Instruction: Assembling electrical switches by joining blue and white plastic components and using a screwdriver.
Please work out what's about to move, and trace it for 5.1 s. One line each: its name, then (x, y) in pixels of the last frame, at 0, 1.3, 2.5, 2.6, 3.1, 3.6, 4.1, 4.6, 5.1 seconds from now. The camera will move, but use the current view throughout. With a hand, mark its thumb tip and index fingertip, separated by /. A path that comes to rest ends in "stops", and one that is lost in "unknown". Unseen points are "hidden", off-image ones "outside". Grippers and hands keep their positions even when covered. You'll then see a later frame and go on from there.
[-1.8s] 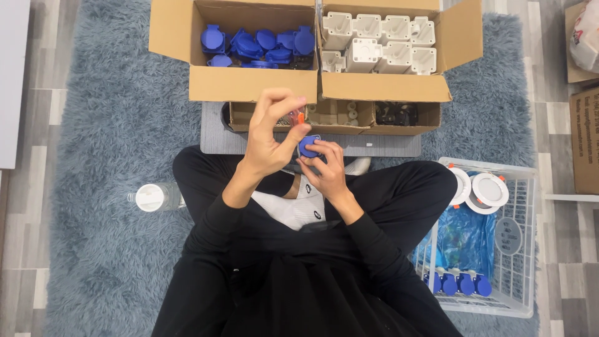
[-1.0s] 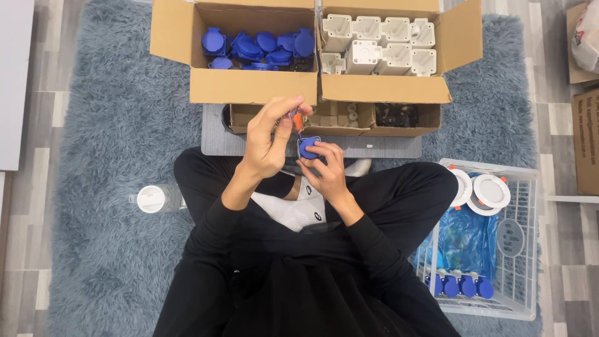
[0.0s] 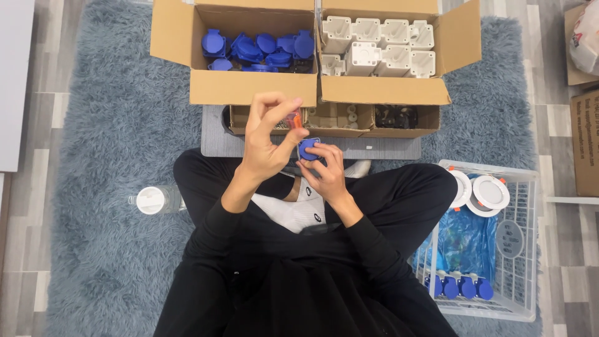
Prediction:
orange-handled screwdriver: (296, 121) (320, 226) (311, 256) stops
assembled blue and white socket: (309, 149) (311, 150) (308, 151) (309, 152) (309, 192) (312, 186) (309, 196) (313, 191) (313, 193)
left hand: (307, 130)/(301, 99) (323, 238)/(336, 214) (302, 199)/(311, 198) (299, 194)/(307, 190) (288, 176)/(307, 179) (304, 195)/(301, 167) (300, 186)/(310, 179) (317, 207)/(312, 180) (311, 203)/(310, 181)
right hand: (299, 160)/(303, 163) (304, 165)/(308, 156) (300, 164)/(301, 143) (301, 165)/(302, 143) (304, 205)/(306, 180) (311, 202)/(319, 170) (310, 208)/(308, 188) (320, 197)/(317, 178) (312, 208)/(316, 176)

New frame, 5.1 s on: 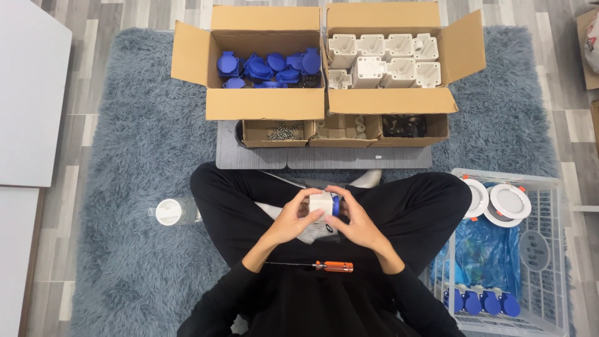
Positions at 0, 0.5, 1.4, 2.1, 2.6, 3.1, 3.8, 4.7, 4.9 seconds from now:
left hand: (323, 214)/(321, 193) (322, 212)/(322, 193) (325, 222)/(321, 192) (323, 219)/(319, 191) (325, 224)/(319, 192) (326, 226)/(321, 195) (326, 223)/(321, 195) (318, 212)/(318, 193) (318, 212)/(319, 197)
right hand: (323, 220)/(327, 188) (325, 217)/(326, 197) (333, 210)/(330, 194) (329, 215)/(330, 192) (331, 213)/(330, 193) (332, 212)/(331, 192) (331, 213)/(329, 195) (323, 223)/(324, 198) (324, 224)/(326, 197)

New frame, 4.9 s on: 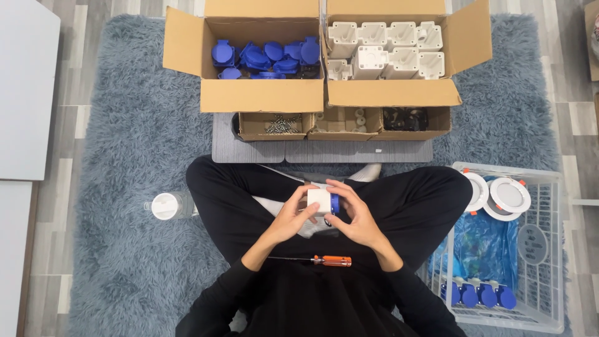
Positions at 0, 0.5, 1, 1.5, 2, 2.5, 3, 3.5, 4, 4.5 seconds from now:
assembled blue and white socket: (322, 201) (325, 201) (327, 202) (329, 202) (346, 214) (534, 252) (522, 281) (510, 290) (512, 287) (514, 281)
left hand: (318, 204)/(319, 188) (322, 211)/(319, 186) (318, 206)/(316, 184) (328, 219)/(325, 188) (330, 213)/(336, 199) (343, 228)/(350, 213) (340, 233)/(346, 220) (346, 231)/(349, 221) (314, 158)/(319, 143) (288, 53)/(283, 31)
right hand: (324, 216)/(325, 189) (327, 214)/(327, 189) (326, 216)/(328, 188) (327, 219)/(327, 189) (342, 230)/(350, 201) (517, 256)/(557, 245) (511, 273)/(529, 267) (508, 284)/(511, 280) (502, 249)/(514, 244) (437, 158)/(445, 151)

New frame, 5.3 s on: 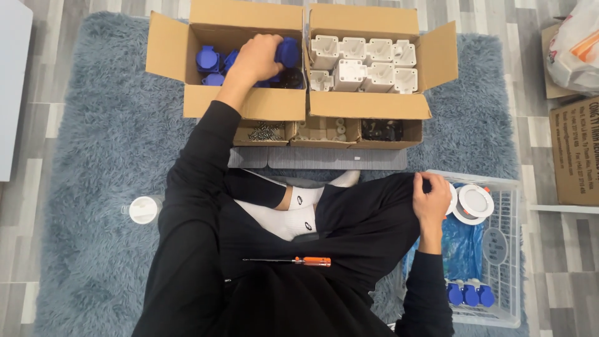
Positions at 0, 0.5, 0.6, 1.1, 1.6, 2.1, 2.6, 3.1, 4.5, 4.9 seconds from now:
blue socket cover with black insert: (288, 52) (289, 66) (296, 63) (289, 50) (275, 132) (298, 177) (299, 173) (303, 175) (311, 161) (311, 161)
left hand: (276, 65)/(281, 44) (287, 80)/(289, 53) (298, 82)/(297, 49) (294, 58)/(289, 35) (291, 149)/(289, 112) (307, 196)/(305, 163) (310, 189)/(309, 160) (310, 189)/(308, 164) (317, 182)/(314, 163) (315, 187)/(319, 182)
right hand: (418, 176)/(420, 176) (418, 176)/(420, 177) (418, 177)/(420, 177) (424, 176)/(427, 175) (393, 136)/(388, 133) (370, 128)/(370, 135) (370, 124)/(377, 132) (370, 128)/(378, 135) (340, 175)/(332, 175) (331, 188)/(322, 186)

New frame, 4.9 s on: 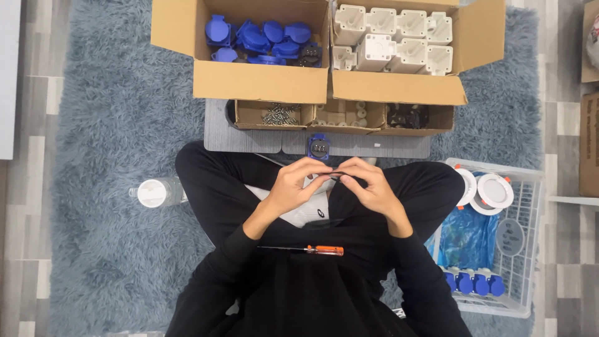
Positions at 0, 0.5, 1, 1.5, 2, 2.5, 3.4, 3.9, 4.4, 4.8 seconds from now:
thin black gasket: (333, 172) (335, 171) (332, 171) (331, 169) (329, 155) (326, 150) (323, 151) (324, 151) (323, 153) (325, 157)
left hand: (326, 175)/(331, 171) (325, 174)/(330, 174) (321, 172)/(324, 172) (320, 171)/(323, 171) (316, 159)/(320, 159) (314, 153)/(318, 153) (314, 159)/(317, 159) (318, 165)/(316, 159) (324, 165)/(314, 141) (323, 167)/(314, 143)
right hand: (343, 176)/(333, 174) (342, 177)/(339, 172) (341, 175)/(339, 171) (341, 173)/(340, 170) (338, 160)/(337, 158) (336, 155)/(333, 153) (332, 158)/(332, 156) (333, 159)/(332, 160) (337, 150)/(334, 142) (335, 150)/(334, 148)

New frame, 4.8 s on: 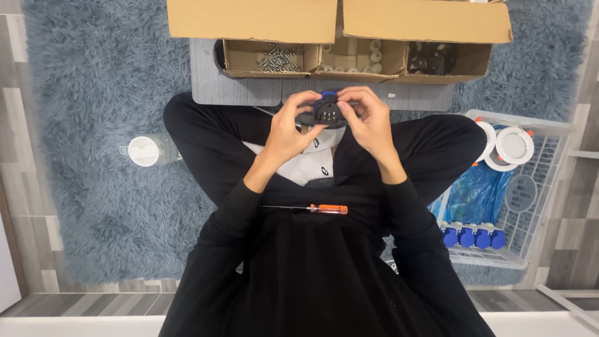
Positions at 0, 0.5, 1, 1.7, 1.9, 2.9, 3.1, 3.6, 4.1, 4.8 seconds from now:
blue socket cover with black insert: (328, 110) (329, 116) (328, 115) (319, 128) (312, 125) (295, 124) (299, 120) (307, 127) (330, 151) (323, 146)
thin black gasket: (328, 110) (329, 116) (328, 115) (318, 128) (312, 125) (294, 123) (299, 120) hidden hidden hidden
white plastic socket housing: outside outside outside outside outside (428, 1) (412, 94) (334, 151) stops
left hand: (326, 122)/(316, 94) (326, 126)/(319, 101) (330, 132)/(322, 102) (307, 116)/(307, 122) (297, 112)/(298, 120) (297, 135)/(294, 104) (299, 134)/(296, 101) (314, 149)/(304, 108) (331, 167)/(328, 143) (332, 158)/(331, 130)
right hand: (340, 102)/(339, 99) (340, 106)/(341, 106) (339, 109)/(342, 104) (344, 103)/(343, 96) (374, 44)/(375, 34) (448, 20)/(442, 0) (451, 107)/(411, 67) (333, 167)/(331, 117) (324, 166)/(326, 135) (325, 161)/(324, 130)

